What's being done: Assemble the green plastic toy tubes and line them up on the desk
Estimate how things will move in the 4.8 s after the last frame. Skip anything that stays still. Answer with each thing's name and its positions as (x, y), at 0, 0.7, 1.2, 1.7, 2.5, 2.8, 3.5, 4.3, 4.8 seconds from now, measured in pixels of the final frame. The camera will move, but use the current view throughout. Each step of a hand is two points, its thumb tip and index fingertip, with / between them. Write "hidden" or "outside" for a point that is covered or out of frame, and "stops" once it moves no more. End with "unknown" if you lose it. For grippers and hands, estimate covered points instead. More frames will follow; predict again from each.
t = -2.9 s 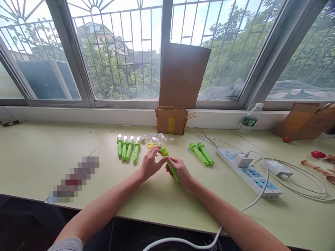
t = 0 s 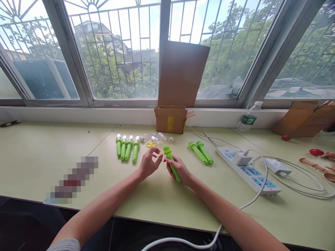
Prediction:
left hand: (162, 157)/(160, 153) (161, 154)/(159, 155) (159, 156)/(160, 157) (163, 159)/(161, 153) (156, 144)/(149, 139) stops

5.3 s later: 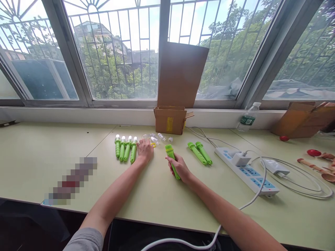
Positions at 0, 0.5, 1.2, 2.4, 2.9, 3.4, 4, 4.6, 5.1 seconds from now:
green plastic toy tube: (172, 162) (174, 161) (169, 156) (165, 158) (166, 159) (166, 159) (166, 160) (164, 156) (167, 153)
clear plastic connector: hidden (155, 144) (163, 142) (159, 140) (159, 140) (159, 141) (160, 141) (154, 144) (155, 145)
left hand: (152, 145)/(149, 144) (158, 153)/(157, 149) (164, 139)/(163, 134) (166, 143)/(159, 133) (166, 144)/(159, 133) (166, 144)/(159, 133) (167, 146)/(159, 134) (160, 144)/(152, 140) (157, 143)/(152, 142)

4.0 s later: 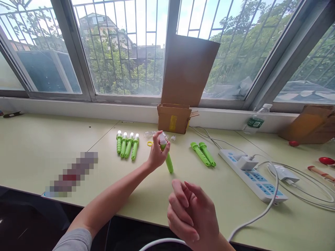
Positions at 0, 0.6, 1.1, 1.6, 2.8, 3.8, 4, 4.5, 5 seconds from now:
green plastic toy tube: (168, 160) (166, 155) (169, 152) (171, 153) stops
small white plastic cap: hidden hidden hidden hidden hidden (156, 139) (157, 140) (161, 147) (159, 144)
left hand: (170, 145)/(163, 133) (162, 142)/(154, 138) (160, 142)/(155, 140) (164, 140)/(160, 138) (164, 150)/(161, 141) (158, 144)/(159, 143) (160, 143)/(160, 142) (163, 150)/(161, 144) (162, 149)/(162, 141)
right hand: (185, 181)/(188, 207) (168, 162)/(168, 155) (171, 159)/(172, 153) (171, 156)/(173, 161) stops

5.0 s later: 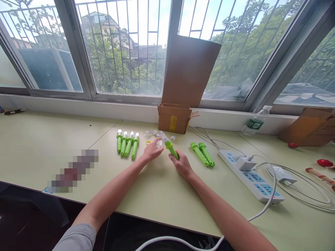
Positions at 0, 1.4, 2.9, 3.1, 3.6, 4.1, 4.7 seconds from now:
green plastic toy tube: (173, 151) (169, 153) (170, 152) (169, 153) (170, 153) (172, 159) (164, 157)
clear plastic connector: (164, 138) (159, 144) (161, 142) (161, 143) (161, 143) (162, 144) (153, 148)
small white plastic cap: (159, 144) (154, 139) (156, 138) (156, 138) (155, 139) (156, 138) hidden
left hand: (162, 149)/(161, 140) (159, 137)/(157, 138) (160, 138)/(156, 136) (161, 138)/(158, 137) (161, 137)/(160, 139) (162, 137)/(161, 138) (150, 130)/(150, 141)
right hand: (170, 155)/(175, 159) (169, 156)/(169, 156) (169, 156)/(171, 155) (170, 155)/(171, 159) (170, 155)/(170, 157) (172, 154)/(170, 161) (164, 161)/(164, 163)

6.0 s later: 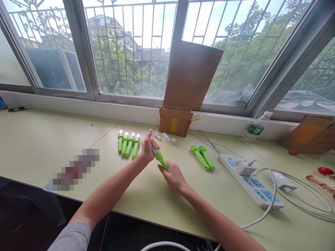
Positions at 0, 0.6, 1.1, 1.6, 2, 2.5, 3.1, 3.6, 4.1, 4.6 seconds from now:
clear plastic connector: (156, 152) (155, 150) (158, 153) (157, 153) (157, 152) (159, 155) (158, 153) (159, 155) (160, 151) (172, 145)
small white plastic cap: hidden hidden hidden hidden hidden hidden hidden hidden (159, 144) (173, 138)
left hand: (151, 130)/(151, 143) (150, 129)/(150, 142) (156, 130)/(153, 143) (156, 130)/(152, 143) (155, 130)/(152, 143) (158, 131)/(155, 144) (154, 130)/(154, 144) (158, 130)/(155, 144) (158, 131)/(162, 141) (175, 150)/(174, 146)
right hand: (159, 166)/(165, 172) (164, 164)/(166, 166) (159, 174)/(168, 177) (161, 167)/(167, 172) (162, 167)/(166, 170) (158, 171)/(165, 174) (163, 164)/(165, 170) (159, 170)/(165, 173) (158, 167)/(164, 171) (164, 160)/(165, 160)

